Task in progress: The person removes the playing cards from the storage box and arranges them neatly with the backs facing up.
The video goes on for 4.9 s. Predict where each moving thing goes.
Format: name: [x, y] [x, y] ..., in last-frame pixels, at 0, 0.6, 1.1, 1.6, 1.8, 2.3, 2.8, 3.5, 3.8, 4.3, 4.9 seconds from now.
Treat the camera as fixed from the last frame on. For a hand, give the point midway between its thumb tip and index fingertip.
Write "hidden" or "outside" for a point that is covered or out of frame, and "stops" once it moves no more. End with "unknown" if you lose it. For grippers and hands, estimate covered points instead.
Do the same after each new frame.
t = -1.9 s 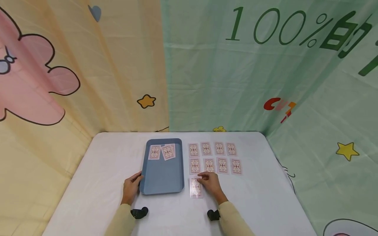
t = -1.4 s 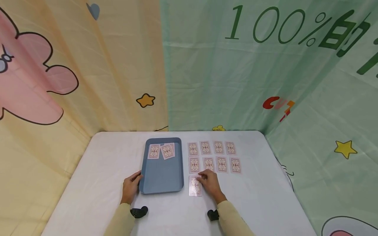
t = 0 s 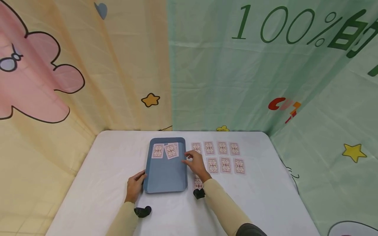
red-backed playing card: [158, 151] [158, 151] [158, 151] [158, 151] [158, 151] [158, 152] [157, 154] [157, 157] [159, 158] [167, 162] [174, 165]
right hand: [181, 158] [170, 150] [167, 146] [163, 147] [162, 148] [160, 149] [158, 151] [157, 152] [160, 153] [167, 157] [174, 159]

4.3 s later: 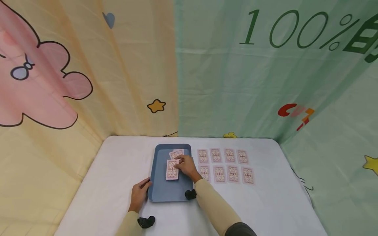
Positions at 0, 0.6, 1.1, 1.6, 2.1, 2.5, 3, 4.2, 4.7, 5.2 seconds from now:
red-backed playing card: [172, 169] [179, 172] [185, 175] [193, 176] [200, 179] [208, 184] [217, 190] [221, 195] stops
right hand: [173, 163] [179, 166] [185, 168] [194, 170] [201, 172] [208, 176] [219, 182] [223, 189] [223, 188] [207, 176]

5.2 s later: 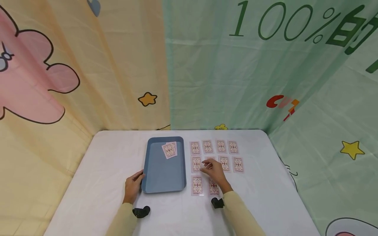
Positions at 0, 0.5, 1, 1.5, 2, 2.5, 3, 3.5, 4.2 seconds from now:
right hand: [200, 167] [186, 158] [174, 149] [168, 148] [165, 148] [167, 149] [166, 151] [166, 153] [166, 148]

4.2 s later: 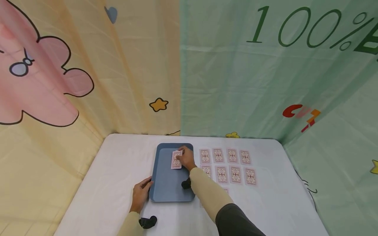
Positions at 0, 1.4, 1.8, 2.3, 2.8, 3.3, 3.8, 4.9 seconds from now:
red-backed playing card: [177, 160] [193, 171] [205, 174] [217, 180] [230, 188] [239, 197] [242, 200] [241, 199]
right hand: [176, 154] [194, 162] [205, 166] [219, 172] [231, 179] [240, 187] [242, 192] [234, 184]

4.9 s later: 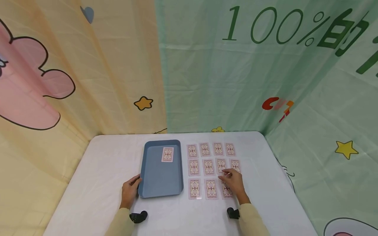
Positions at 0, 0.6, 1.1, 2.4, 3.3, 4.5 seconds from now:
red-backed playing card: [167, 155] [167, 155] [167, 155] [167, 155] [166, 158] [162, 164]
right hand: [220, 175] [201, 164] [184, 155] [166, 149] [166, 153] [162, 158]

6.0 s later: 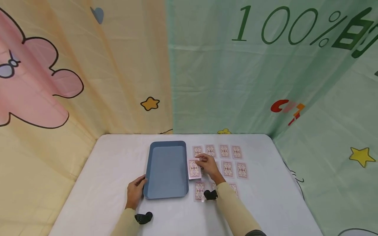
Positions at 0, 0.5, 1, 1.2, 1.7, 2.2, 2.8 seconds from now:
red-backed playing card: [194, 169] [210, 174] [228, 180] [234, 183] [247, 189] [248, 193] [248, 193]
right hand: [195, 160] [211, 165] [229, 171] [236, 174] [249, 180] [248, 185] [249, 184]

